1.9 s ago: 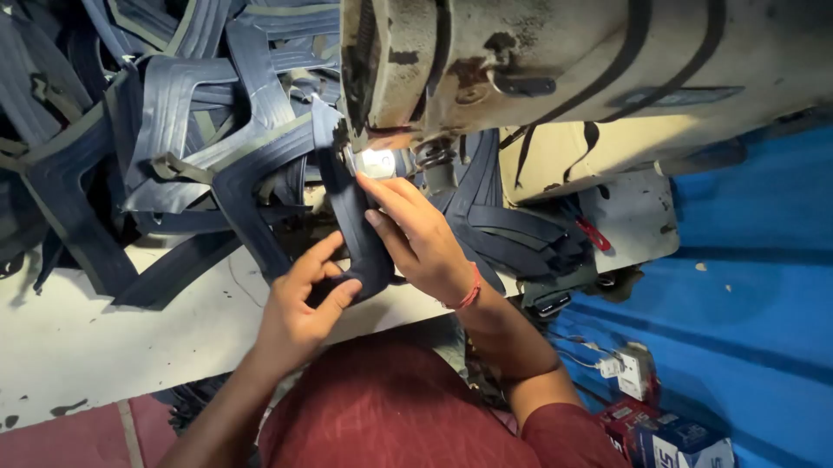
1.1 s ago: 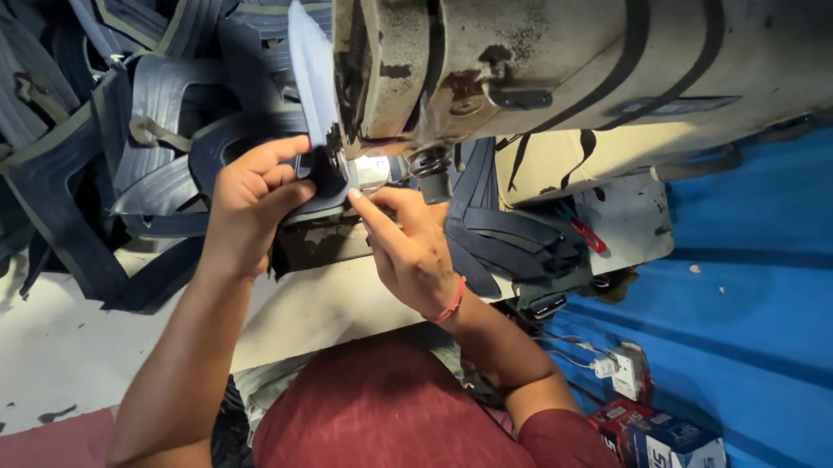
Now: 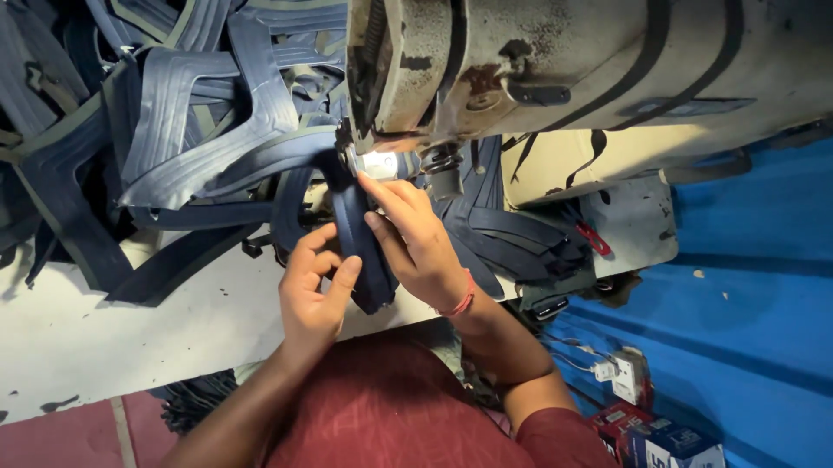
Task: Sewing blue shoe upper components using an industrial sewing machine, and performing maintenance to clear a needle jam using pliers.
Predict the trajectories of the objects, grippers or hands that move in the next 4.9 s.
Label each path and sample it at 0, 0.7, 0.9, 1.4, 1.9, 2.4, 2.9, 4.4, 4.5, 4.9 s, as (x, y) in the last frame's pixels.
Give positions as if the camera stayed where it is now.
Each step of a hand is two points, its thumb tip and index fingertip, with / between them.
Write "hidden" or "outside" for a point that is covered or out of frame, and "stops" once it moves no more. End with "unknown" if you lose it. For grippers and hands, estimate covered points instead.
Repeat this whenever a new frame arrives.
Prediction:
blue L-shaped shoe upper piece: (341, 182) (313, 124) (313, 106) (297, 73) (378, 173) (366, 252) (372, 246) (370, 180) (371, 174) (373, 169)
left hand: (351, 263)/(343, 247) (336, 197)/(320, 156) (331, 163)/(319, 123) (322, 118)/(320, 119) (299, 99)/(322, 68) (342, 201)/(335, 188) (352, 223)/(341, 188) (353, 207)/(344, 196) (351, 194)/(341, 182) (333, 159)/(333, 148)
right hand: (372, 219)/(362, 177) (383, 215)/(361, 174) (384, 209)/(364, 171) (410, 140)/(418, 128) (392, 174)/(404, 167) (371, 219)/(382, 166) (383, 269)/(396, 201) (417, 176)/(407, 159) (416, 173)/(409, 163) (406, 192)/(396, 171)

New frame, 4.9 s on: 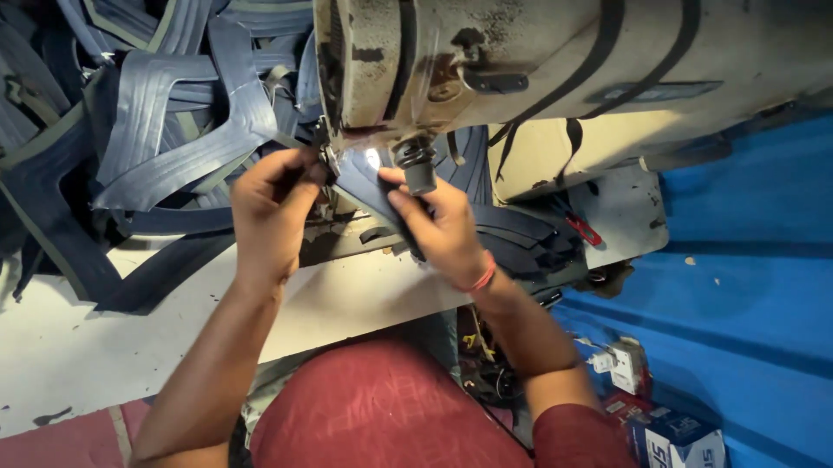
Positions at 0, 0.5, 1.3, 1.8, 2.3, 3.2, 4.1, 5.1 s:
blue L-shaped shoe upper piece: (362, 179) (358, 199) (352, 194) (340, 170) (317, 106) hidden hidden hidden
blue L-shaped shoe upper piece: hidden hidden hidden hidden (457, 213) (346, 318) (361, 265) (357, 178)
left hand: (320, 172)/(320, 161) (322, 183)/(309, 164) (329, 206)/(321, 193) (309, 143)/(289, 139) (345, 250)/(344, 238) (342, 220)/(335, 194) (341, 221)/(329, 198) (323, 184)/(317, 168)
right hand: (392, 202)/(382, 181) (379, 232)/(379, 195) (373, 266)/(380, 213) (366, 205)/(365, 164) (411, 258)/(419, 230) (393, 396)/(379, 344) (415, 293)/(403, 271) (397, 187)/(388, 171)

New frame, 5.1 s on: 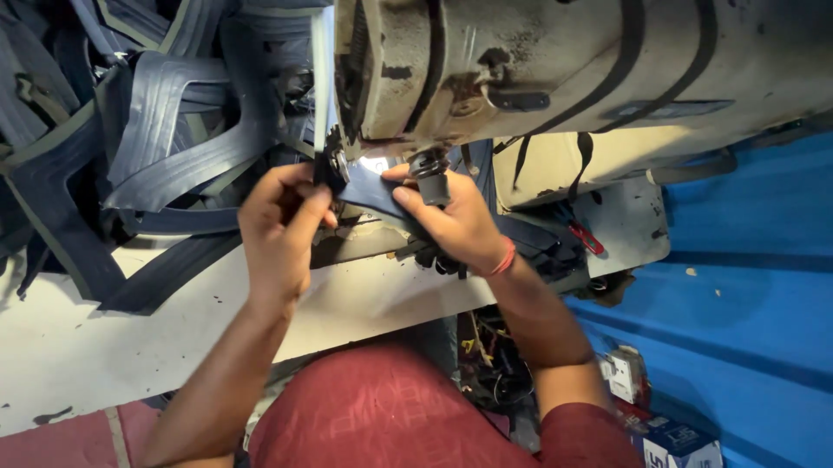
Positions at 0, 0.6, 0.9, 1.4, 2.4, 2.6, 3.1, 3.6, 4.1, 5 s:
blue L-shaped shoe upper piece: (358, 186) (353, 221) (345, 212) (337, 185) (285, 207) (297, 216) (318, 214) (331, 253) (348, 245) (337, 220)
left hand: (324, 192)/(318, 175) (341, 247)/(331, 235) (330, 234)/(322, 223) (319, 174)/(314, 179) (283, 233)/(256, 208) (309, 241)/(282, 224) (312, 305)/(286, 258) (326, 286)/(315, 267) (359, 300)/(332, 245) (321, 236)/(315, 203)
right hand: (398, 196)/(389, 179) (365, 240)/(369, 198) (359, 255)/(366, 199) (364, 255)/(369, 205) (368, 289)/(366, 254) (362, 274)/(362, 245) (394, 258)/(393, 238) (374, 236)/(372, 191) (362, 217)/(351, 176) (364, 222)/(350, 180)

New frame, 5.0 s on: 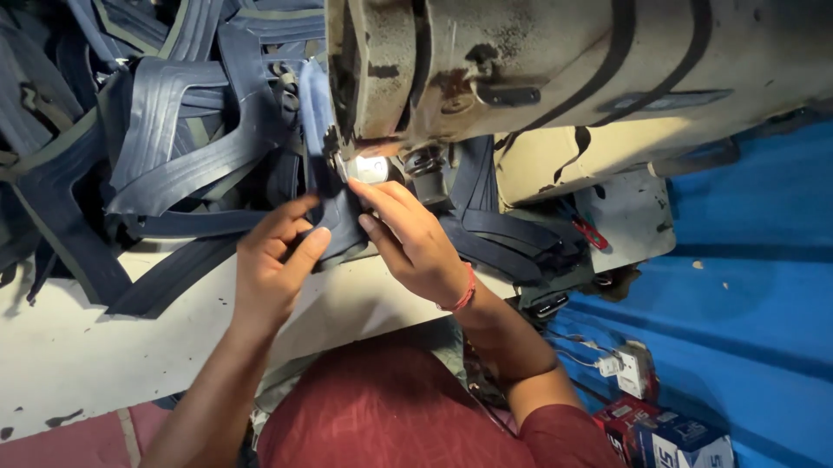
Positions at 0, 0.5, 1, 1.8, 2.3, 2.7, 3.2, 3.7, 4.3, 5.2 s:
blue L-shaped shoe upper piece: (338, 221) (318, 171) (319, 182) (320, 163) (315, 134) (299, 107) (274, 99) (373, 180) (383, 281) (369, 277)
left hand: (323, 237)/(317, 204) (303, 179)/(303, 143) (322, 215)/(302, 192) (343, 256)/(326, 237) (330, 221)/(321, 204) (310, 169)/(311, 149) (320, 113)/(338, 105) (349, 200)/(332, 186) (370, 219)/(375, 217) (349, 211)/(336, 175)
right hand: (365, 223)/(350, 181) (373, 220)/(357, 185) (369, 214)/(360, 178) (362, 228)/(349, 179) (365, 227)/(350, 179) (367, 216)/(347, 173) (382, 128)/(386, 124) (378, 192)/(381, 148) (406, 338)/(400, 275) unknown

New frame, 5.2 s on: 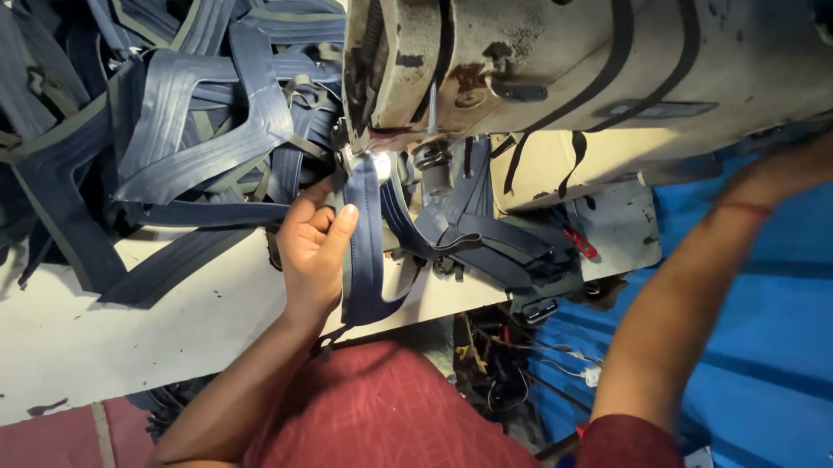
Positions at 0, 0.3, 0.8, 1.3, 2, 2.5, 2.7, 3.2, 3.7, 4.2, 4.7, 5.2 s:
blue L-shaped shoe upper piece: (366, 279) (364, 278) (373, 277) (367, 276) (368, 258) (365, 226) (362, 201) (360, 176) (362, 194) (357, 217) (352, 195) (342, 171)
left hand: (350, 213)/(338, 179) (346, 212)/(337, 183) (352, 214)/(337, 179) (355, 233)/(338, 194) (348, 243)/(338, 211) (346, 255)/(340, 238) (342, 231)/(334, 215) (329, 187)/(324, 170) (322, 150)/(319, 134) (340, 250)/(335, 235) (328, 195)/(321, 182) (312, 142)/(305, 133)

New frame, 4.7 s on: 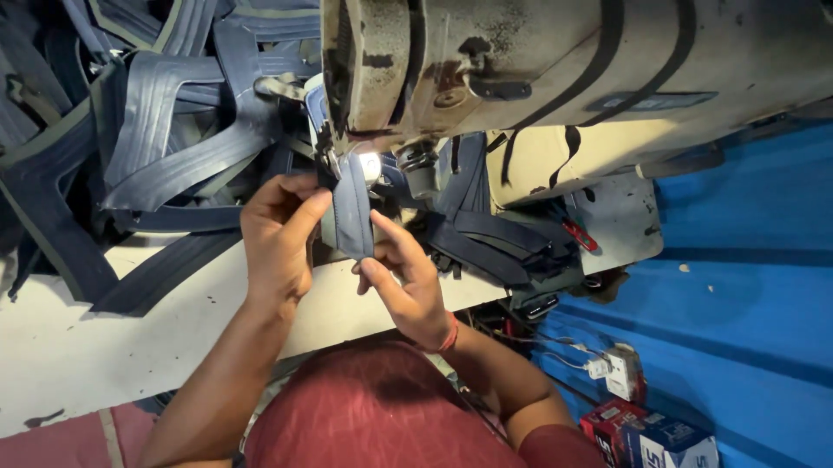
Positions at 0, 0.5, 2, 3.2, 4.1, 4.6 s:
blue L-shaped shoe upper piece: (350, 195) (340, 169) (273, 88) (267, 119) stops
blue L-shaped shoe upper piece: hidden hidden hidden (401, 257) (366, 294) (370, 278)
left hand: (325, 195)/(317, 182) (307, 141)/(300, 131) (336, 237)/(336, 226) (381, 273)/(375, 237) (350, 208)/(341, 175) (359, 248)/(350, 223)
right hand: (370, 266)/(375, 213) (367, 211)/(365, 169) (391, 80)/(419, 44) (414, 309)/(411, 292) (405, 340)/(390, 319) (424, 307)/(413, 286)

